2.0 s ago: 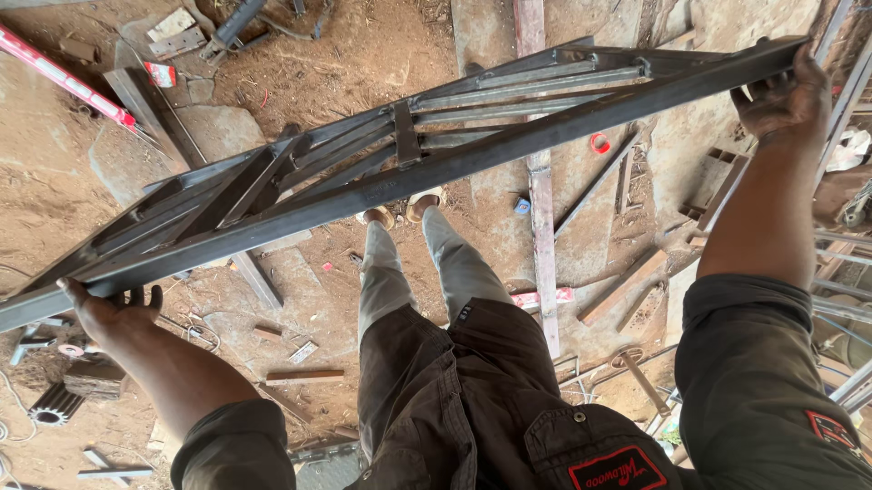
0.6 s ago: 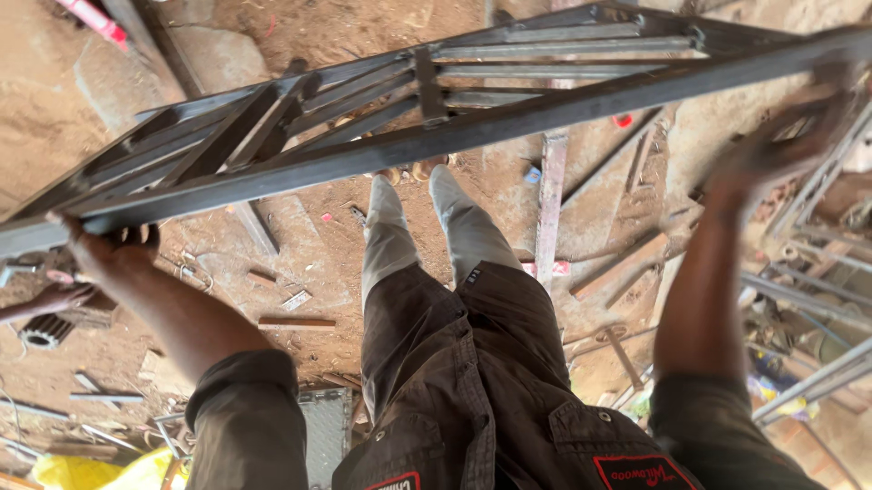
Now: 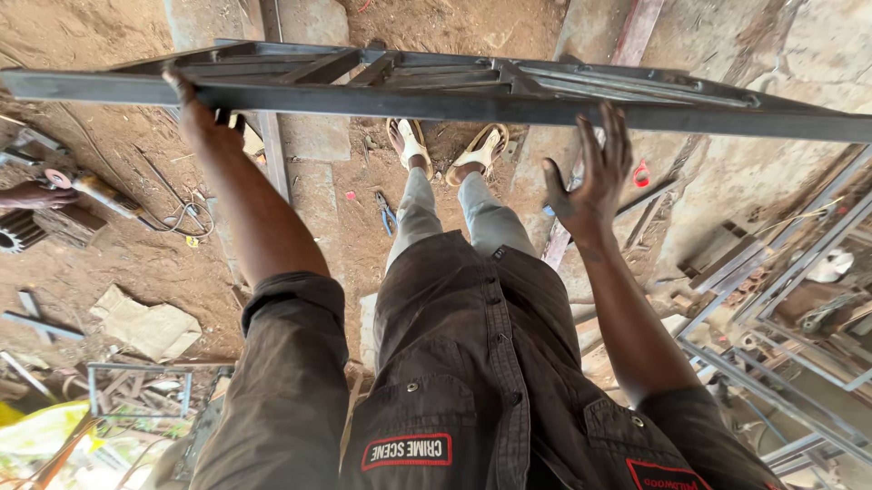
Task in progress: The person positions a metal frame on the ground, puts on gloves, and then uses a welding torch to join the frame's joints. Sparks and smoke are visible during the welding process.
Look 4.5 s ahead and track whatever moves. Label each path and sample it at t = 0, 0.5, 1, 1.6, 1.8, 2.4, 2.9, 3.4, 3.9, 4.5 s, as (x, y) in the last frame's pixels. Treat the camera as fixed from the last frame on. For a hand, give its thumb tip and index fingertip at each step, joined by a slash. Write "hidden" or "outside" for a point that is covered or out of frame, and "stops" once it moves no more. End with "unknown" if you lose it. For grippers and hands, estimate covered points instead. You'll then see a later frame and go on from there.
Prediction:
black metal frame: (436, 93) (402, 79) (382, 75) (377, 86) (377, 86) (371, 92) (363, 81) (387, 83) (360, 82) (371, 78)
left hand: (164, 72)/(203, 84) (173, 37)/(212, 53) (185, 40)/(217, 56) (202, 57)/(227, 73) (187, 61)/(222, 77) (284, 207)/(304, 208) (315, 227)/(327, 229) (315, 216)/(321, 218) (314, 210)/(320, 211) (318, 209)/(320, 210)
right hand: (544, 158)/(579, 115) (471, 120)/(483, 74) (474, 99)/(477, 64) (464, 117)/(467, 61) (462, 123)/(466, 58) (465, 122)/(470, 85) (465, 111)/(464, 62) (452, 122)/(460, 43) (456, 107)/(454, 69) (468, 118)/(464, 56)

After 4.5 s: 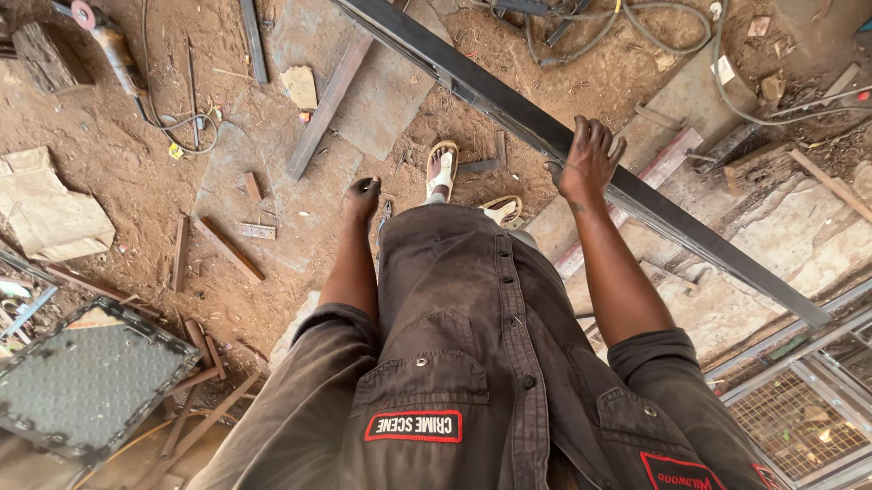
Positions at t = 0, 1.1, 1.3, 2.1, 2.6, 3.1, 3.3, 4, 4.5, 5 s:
black metal frame: (497, 98) (498, 98) (499, 102) (531, 122) (543, 117) (550, 100) (554, 103) (554, 88) (518, 88) (501, 99)
left hand: (378, 176)/(372, 179) (373, 214)/(372, 219) (373, 227)/(370, 229) (471, 90)/(490, 62) (471, 69)/(498, 51) (484, 61)/(516, 26) (490, 63)/(512, 31) (408, 148)/(412, 145) (378, 255)/(375, 248) (373, 242)/(372, 227)
right hand: (552, 167)/(581, 121) (559, 155)/(583, 118) (555, 155)/(581, 123) (575, 182)/(612, 150) (624, 294)/(618, 304) (578, 313)/(573, 313) (574, 319)/(570, 319) (599, 118)/(618, 94) (574, 142)/(605, 118) (557, 148)/(587, 116)

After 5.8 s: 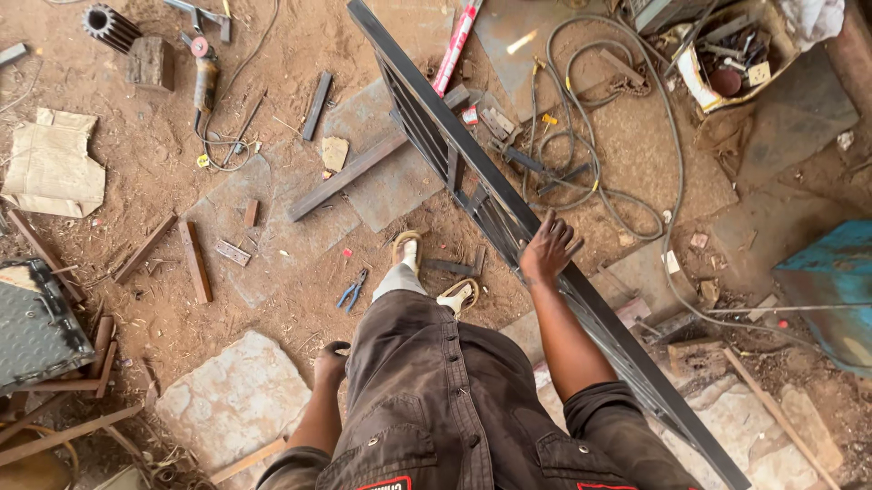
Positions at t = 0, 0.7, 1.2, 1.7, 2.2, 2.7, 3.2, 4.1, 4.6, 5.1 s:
black metal frame: (501, 207) (491, 193) (472, 181) (442, 156) (464, 183) (469, 194) (451, 164) (478, 172) (486, 165) (492, 194)
yellow and orange work glove: hidden hidden hidden hidden hidden hidden outside (539, 206) (532, 201) (512, 221)
left hand: (366, 349)/(350, 342) (336, 245)/(336, 252) (524, 69)/(520, 45) outside (359, 114)/(359, 105) outside (688, 56)/outside (520, 214)/(533, 174) (523, 210)/(531, 194) (418, 188)/(417, 179)
right hand: (524, 249)/(554, 213) (522, 237)/(551, 221) (521, 237)/(544, 219) (516, 241)/(534, 230) (511, 244)/(535, 223) (505, 245)/(528, 230) (513, 237)/(537, 211) (521, 247)/(546, 225) (504, 234)/(547, 193) (515, 233)/(531, 213)

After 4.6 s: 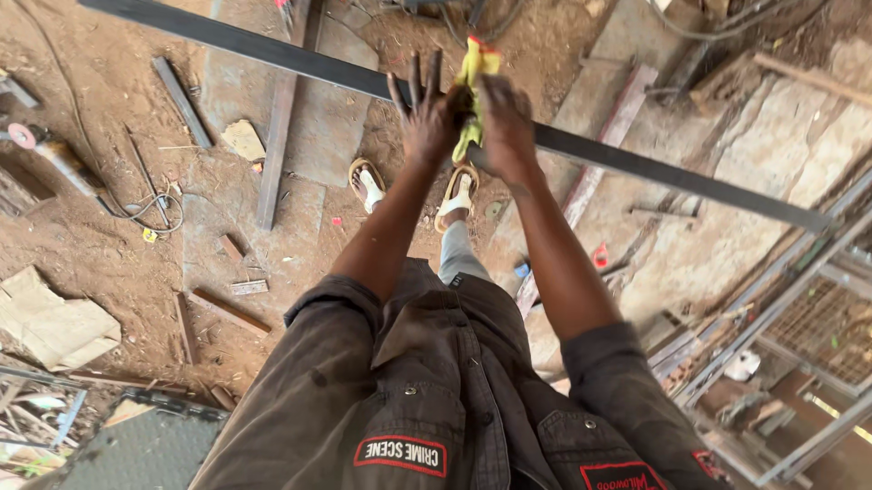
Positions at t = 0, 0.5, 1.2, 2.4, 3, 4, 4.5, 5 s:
black metal frame: (395, 90) (424, 105) (391, 98) (460, 118) (411, 133) (409, 117) (389, 104) (417, 107)
yellow and orange work glove: (473, 95) (464, 120) (525, 136) (630, 168) (615, 195) (620, 184) (626, 180) (629, 178)
left hand: (468, 111)/(466, 87) (346, 163)/(338, 153) unknown
right hand: (466, 151)/(483, 77) (475, 130)/(478, 99) (519, 146)/(528, 102) (618, 189)/(631, 152) (605, 211)/(618, 175) (607, 197)/(619, 166) (609, 197)/(623, 155) (615, 188)/(620, 159)

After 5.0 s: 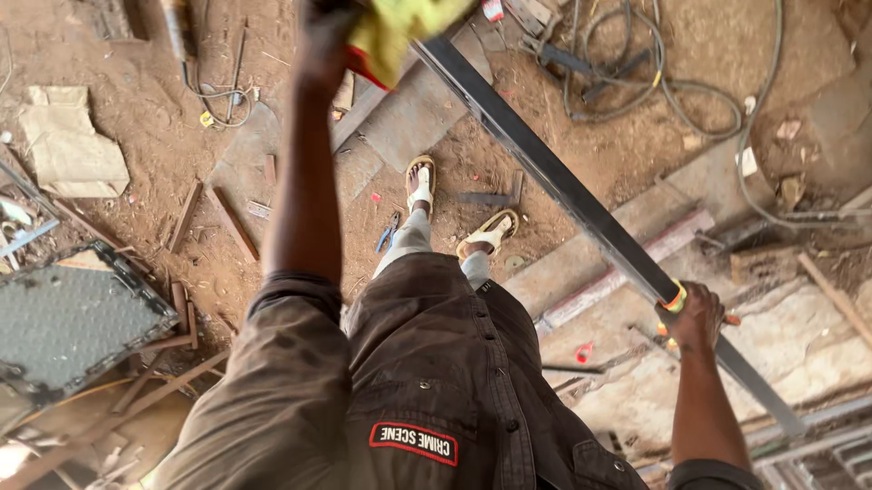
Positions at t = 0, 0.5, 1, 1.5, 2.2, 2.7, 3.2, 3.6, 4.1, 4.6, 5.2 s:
black metal frame: (525, 143) (517, 142) (521, 148) (527, 196) (435, 286) (387, 309) (385, 313) (393, 311) (397, 315) (405, 339) (404, 375)
yellow and orange work glove: (674, 299) (671, 297) (670, 306) (621, 322) (524, 397) (465, 413) (462, 419) (472, 419) (462, 390) (467, 399) (465, 431)
yellow and orange work glove: (402, 30) (437, 64) (443, 78) (409, 112) (303, 188) (263, 218) (273, 228) (286, 219) (311, 239) (347, 285) (423, 361)
left hand: (378, 14)/(378, 4) (401, 74)/(403, 40) (440, 105)/(457, 79) (392, 139)/(402, 106) (288, 208)/(303, 181) (254, 233)/(257, 212) (266, 248)/(264, 224) (271, 236)/(279, 213) (308, 267)/(312, 227) (333, 286)/(352, 274) (425, 370)/(432, 351)
right hand: (658, 302)/(675, 280) (658, 306)/(674, 290) (658, 316)/(673, 299) (612, 344)/(629, 320) (515, 410)/(530, 390) (456, 429)/(471, 407) (452, 437)/(468, 414) (461, 433)/(476, 413) (450, 403)/(466, 393) (444, 409)/(473, 397) (457, 443)/(466, 435)

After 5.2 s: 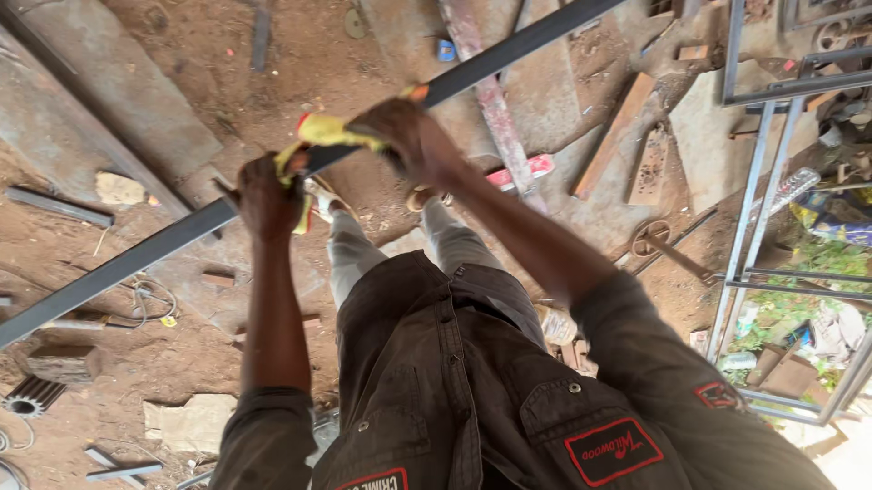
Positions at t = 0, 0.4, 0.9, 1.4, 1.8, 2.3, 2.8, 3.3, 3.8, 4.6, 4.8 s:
black metal frame: (252, 197) (286, 190) (267, 171) (243, 172) (274, 169) (320, 142) (352, 141) (380, 117) (334, 120) (249, 167) (242, 154)
yellow and orange work glove: (347, 131) (571, 156) outside (590, 12) (585, 3) (575, 12) (583, 14) outside outside (87, 24) (156, 90)
yellow and orange work glove: (290, 170) (320, 142) (306, 135) (360, 165) (499, 112) (455, 64) (471, 63) (470, 82) (469, 76) (479, 60) (477, 46)
left hand: (306, 171)/(278, 154) (332, 137)/(306, 137) (317, 135)/(286, 126) (354, 165)/(320, 156) (471, 140)/(433, 125) (454, 45)/(447, 109) (469, 40)/(453, 104) (467, 36)/(469, 105) (486, 47)/(475, 100) (458, 29)/(492, 80) (454, 25)/(492, 68)
right hand: (376, 148)/(353, 130) (590, 153)/(580, 145) (595, 32)/outside (603, 34)/outside (597, 9)/outside (587, 27)/(571, 2) (591, 25)/(578, 9) outside outside outside/(79, 32) (96, 93)/(158, 105)

